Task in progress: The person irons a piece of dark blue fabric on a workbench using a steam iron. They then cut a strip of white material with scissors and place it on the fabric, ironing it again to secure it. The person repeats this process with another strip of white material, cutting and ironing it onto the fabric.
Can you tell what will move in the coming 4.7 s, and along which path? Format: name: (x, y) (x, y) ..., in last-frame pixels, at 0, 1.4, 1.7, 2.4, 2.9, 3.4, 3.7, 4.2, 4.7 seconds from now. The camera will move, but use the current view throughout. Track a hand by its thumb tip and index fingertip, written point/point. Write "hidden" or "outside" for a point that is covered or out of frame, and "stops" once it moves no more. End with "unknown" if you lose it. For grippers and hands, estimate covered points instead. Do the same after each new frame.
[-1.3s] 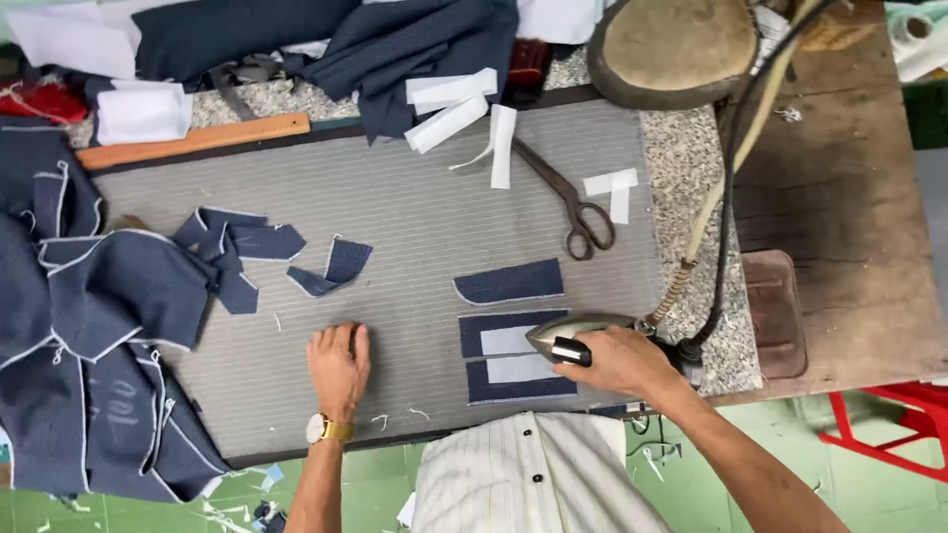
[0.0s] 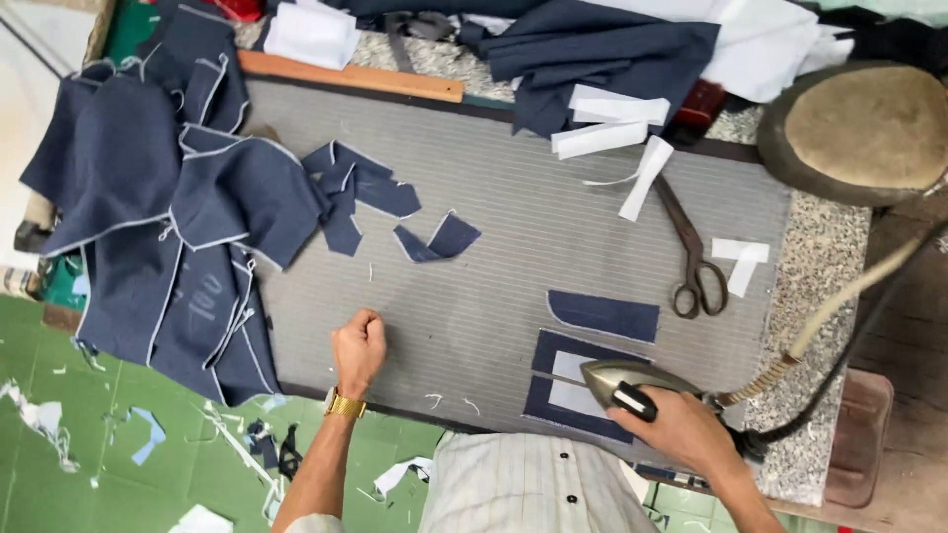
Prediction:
steam iron: (640, 394) (639, 385) (608, 379) (656, 410) (564, 353) (610, 384) (700, 415) (749, 438) (780, 430)
brown rectangular pressing block: (264, 133) hidden (346, 184) (407, 309) (395, 310) (410, 320) (547, 375) (581, 379) (431, 297)
right hand: (609, 411)/(633, 413) (614, 398)/(639, 403) (561, 395)/(586, 394) (646, 389)/(650, 396) (511, 350)/(530, 363) (571, 378)/(583, 390) (674, 402)/(688, 416) (737, 411)/(753, 447) (752, 408)/(756, 395)

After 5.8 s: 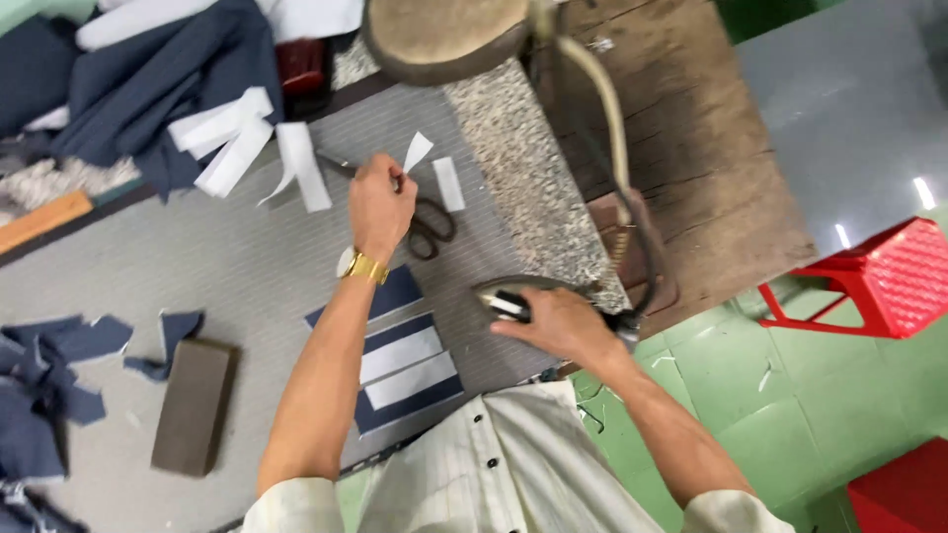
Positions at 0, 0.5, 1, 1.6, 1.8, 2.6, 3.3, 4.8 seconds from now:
steam iron: (536, 303) (682, 256) (647, 241) (651, 246) stops
large metal scissors: (407, 210) (407, 210) (407, 210) (403, 204) (431, 226) (450, 341) (443, 322) (413, 222)
white interfacing strip: (416, 151) (273, 387) (325, 398) (327, 363) (326, 341) (371, 284) (358, 268) (363, 412)
left hand: (406, 181)/(398, 178) (275, 407)/(259, 393) (318, 408)/(327, 410) (323, 377)/(327, 373) (322, 353)/(326, 352) (364, 291)/(364, 297) (358, 274)/(358, 279) (353, 442)/(363, 408)
right hand: (484, 336)/(520, 319) (670, 216)/(694, 248) (653, 180)/(676, 172) (428, 252)/(415, 219) (445, 279)/(450, 237) (476, 401)/(472, 363) (469, 374)/(466, 339) (655, 200)/(675, 190)

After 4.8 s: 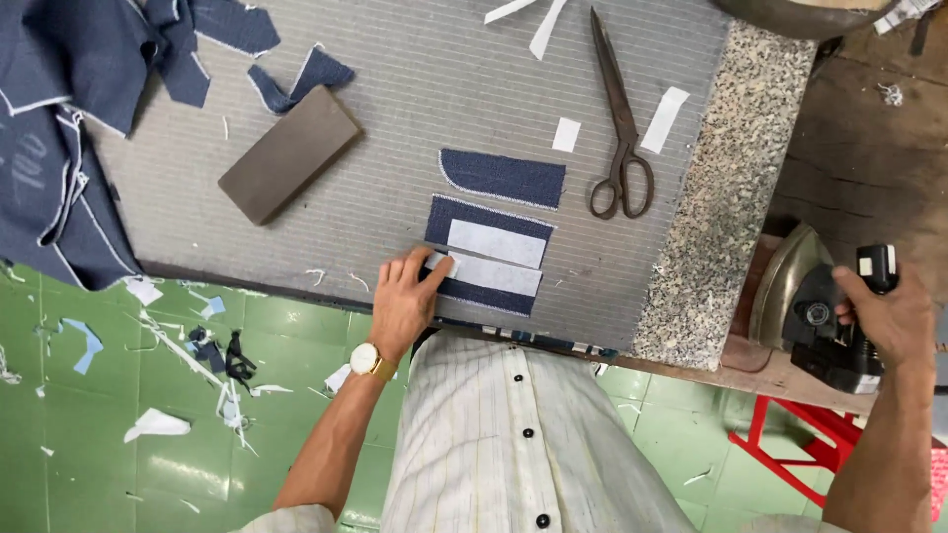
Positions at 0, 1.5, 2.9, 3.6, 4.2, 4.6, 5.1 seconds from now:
steam iron: (815, 308) (575, 301) (511, 290) (437, 259) (477, 275) (571, 305) (655, 305)
left hand: (415, 283)/(447, 260) (446, 304)/(447, 265) (418, 302)/(410, 261) (286, 268)/(264, 239) (320, 181)/(293, 145) (445, 148)/(442, 125) (563, 129)/(564, 125)
right hand: (839, 269)/(863, 273) (571, 323)/(581, 271) (496, 320)/(514, 272) (395, 285)/(414, 264) (437, 299)/(455, 274) (519, 320)/(537, 315) (617, 300)/(634, 305)

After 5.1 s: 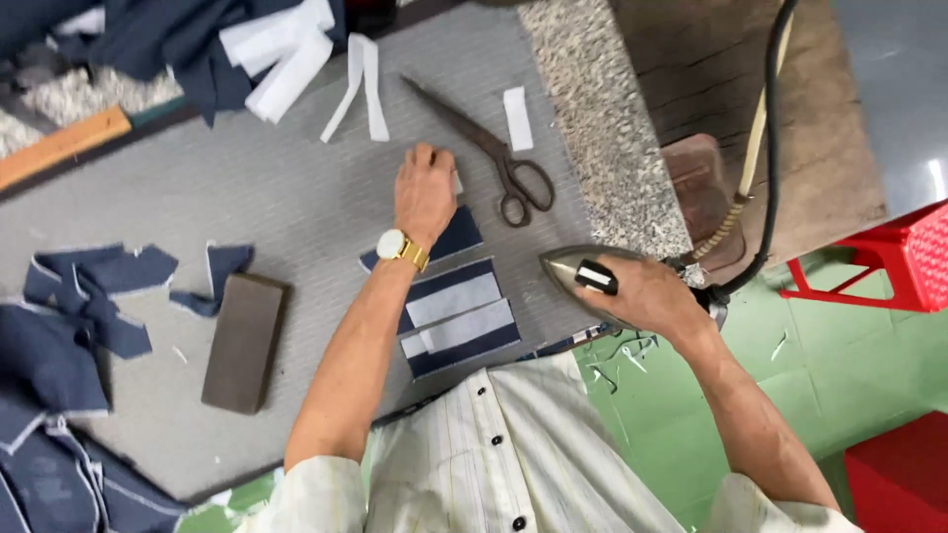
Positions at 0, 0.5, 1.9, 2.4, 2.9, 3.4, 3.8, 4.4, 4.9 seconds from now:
steam iron: (607, 283) (590, 273) stops
small white interfacing piece: (455, 182) (417, 307) (388, 332) (382, 338) (403, 330) stops
left hand: (449, 175)/(447, 172) (404, 309)/(402, 308) (389, 341)/(383, 335) (373, 347)/(373, 345) (397, 351)/(394, 331) (416, 358)/(407, 326) (423, 356)/(406, 323) (406, 362)/(394, 329) (404, 362)/(399, 330)
right hand: (576, 295)/(595, 285) (562, 284)/(581, 269) (566, 284)/(586, 262) stops

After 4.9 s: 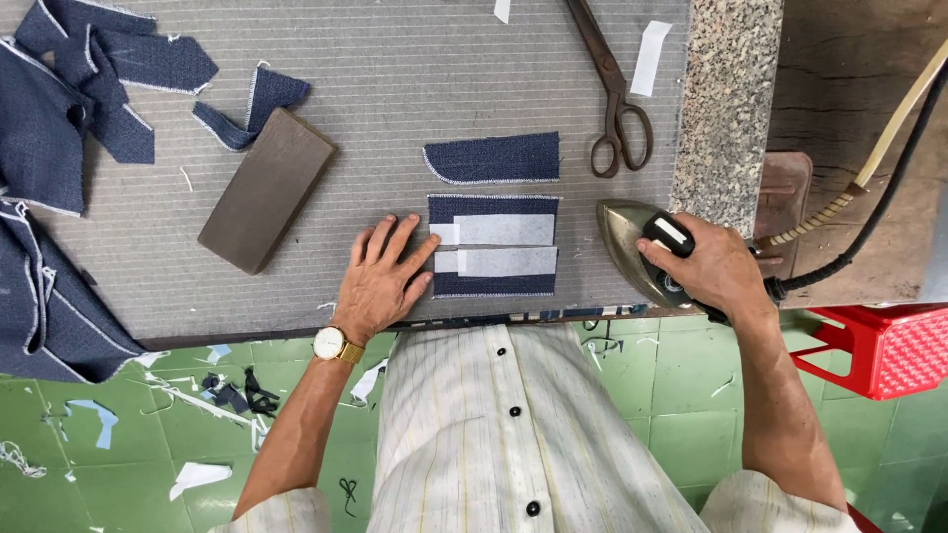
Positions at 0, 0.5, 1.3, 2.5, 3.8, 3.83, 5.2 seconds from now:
steam iron: (656, 250) (656, 251) (627, 270) (420, 224) (368, 227) (369, 228) (671, 254)
brown rectangular pressing block: (267, 190) (267, 190) hidden (268, 173) (265, 170) (265, 169) (508, 244)
left hand: (431, 273)/(439, 238) (432, 275)/(441, 237) (435, 276)/(442, 237) (298, 210)/(253, 171) (291, 207)/(247, 170) (290, 207)/(246, 171) (501, 274)/(527, 242)
right hand: (640, 250)/(661, 240) (641, 251)/(663, 238) (602, 280)/(628, 253) (373, 249)/(390, 235) (326, 234)/(366, 222) (328, 237)/(365, 226) (637, 227)/(660, 238)

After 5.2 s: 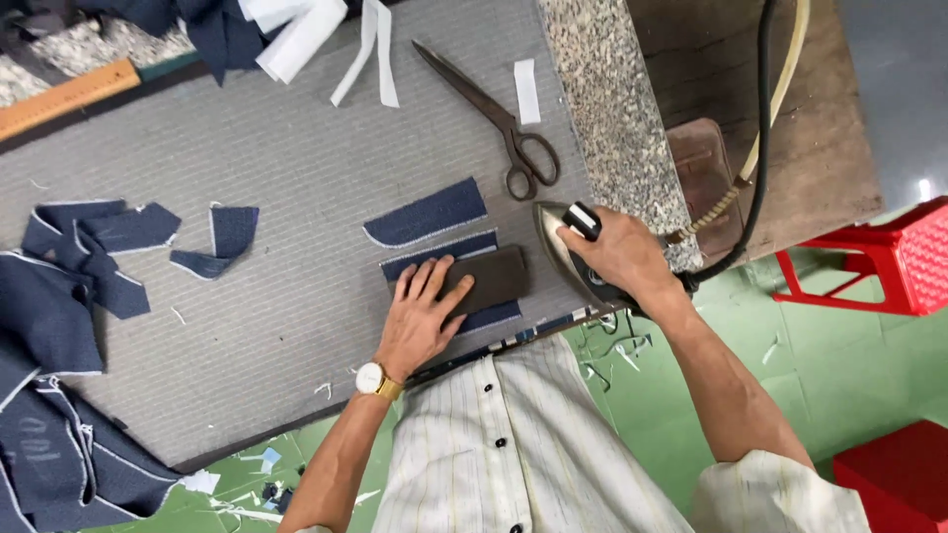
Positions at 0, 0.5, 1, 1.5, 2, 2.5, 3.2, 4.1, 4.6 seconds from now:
steam iron: (584, 252) (590, 248) (601, 241) (611, 223) (740, 187) (743, 174) (737, 179) stops
brown rectangular pressing block: (462, 284) (274, 301) (259, 300) stops
left hand: (462, 313)/(472, 279) (302, 332)/(281, 296) (487, 244)/(480, 209) (398, 271)/(407, 266) (352, 336)/(346, 325) (347, 320)/(337, 311) (352, 305)/(350, 293) (277, 116)/(251, 92) (330, 36)/(303, 19)
right hand: (557, 235)/(587, 237) (565, 241)/(580, 233) (568, 249)/(583, 230) (582, 245)/(591, 226) (733, 159)/(744, 161) (736, 124)/(755, 150) (629, 147)/(647, 124) (551, 188)/(566, 164) (560, 240)/(582, 212)

